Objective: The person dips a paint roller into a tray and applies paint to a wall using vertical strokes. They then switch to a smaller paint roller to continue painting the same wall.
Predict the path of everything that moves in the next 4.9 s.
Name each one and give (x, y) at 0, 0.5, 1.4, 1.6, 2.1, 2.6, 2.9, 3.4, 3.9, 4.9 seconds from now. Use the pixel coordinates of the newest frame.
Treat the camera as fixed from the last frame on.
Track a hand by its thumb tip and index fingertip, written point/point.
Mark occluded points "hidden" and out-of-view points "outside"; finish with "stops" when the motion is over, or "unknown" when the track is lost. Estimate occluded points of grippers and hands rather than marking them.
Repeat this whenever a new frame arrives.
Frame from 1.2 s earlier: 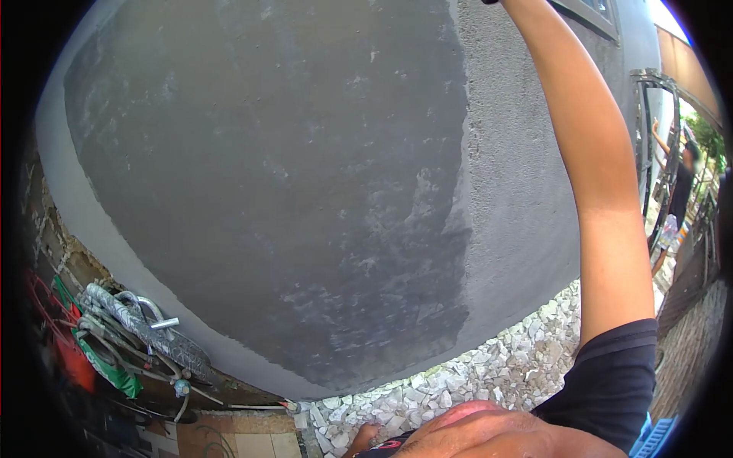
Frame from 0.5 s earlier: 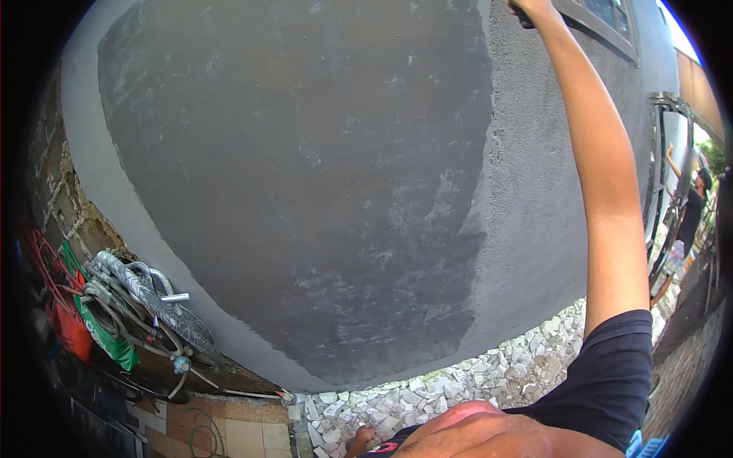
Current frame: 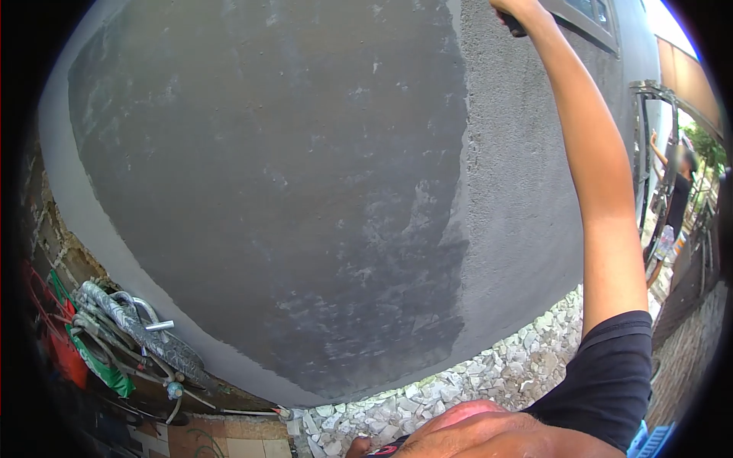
small paint roller with black handle: (512, 23) (511, 16) (525, 65) (520, 41) (522, 64) (520, 82) (510, 80) (493, 78) (475, 77) (498, 66)
left hand: (374, 433)/(368, 438) (375, 422)/(373, 430) (373, 430)/(372, 438) (374, 434)/(373, 443) (380, 433)/(379, 441) (396, 430)/(388, 437) (389, 430)/(383, 436) (392, 429)/(390, 438) (388, 433)/(385, 439) (379, 446)/(380, 447)
right hand: outside outside (493, 2)/(506, 32) outside/(501, 18) (492, 2)/(500, 26) (490, 17)/(496, 30) (499, 40)/(507, 54) (473, 71)/(481, 83) (471, 87)/(481, 92) (490, 63)/(497, 69)

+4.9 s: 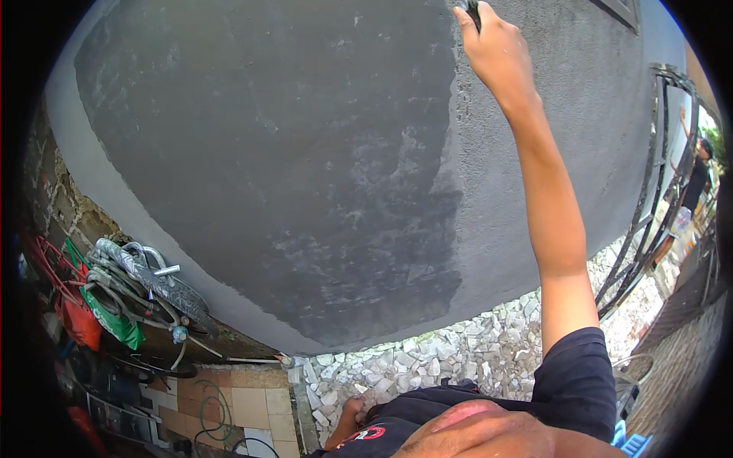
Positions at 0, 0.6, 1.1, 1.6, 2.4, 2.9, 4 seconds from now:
small paint roller with black handle: (473, 14) (449, 7) (450, 15) (452, 38) (448, 30) (445, 52) (371, 325)
left hand: (367, 397)/(368, 398) (361, 397)/(361, 404) (355, 389)/(353, 397) (367, 382)/(362, 389) (362, 384)/(357, 389) (361, 388)/(359, 394) (384, 349)/(397, 349)
right hand: (462, 10)/(475, 17) (439, 12)/(462, 17) (441, 15)/(457, 26) (441, 44)/(460, 53) (435, 37)/(450, 46) (433, 61)/(451, 74) (397, 345)/(403, 344)

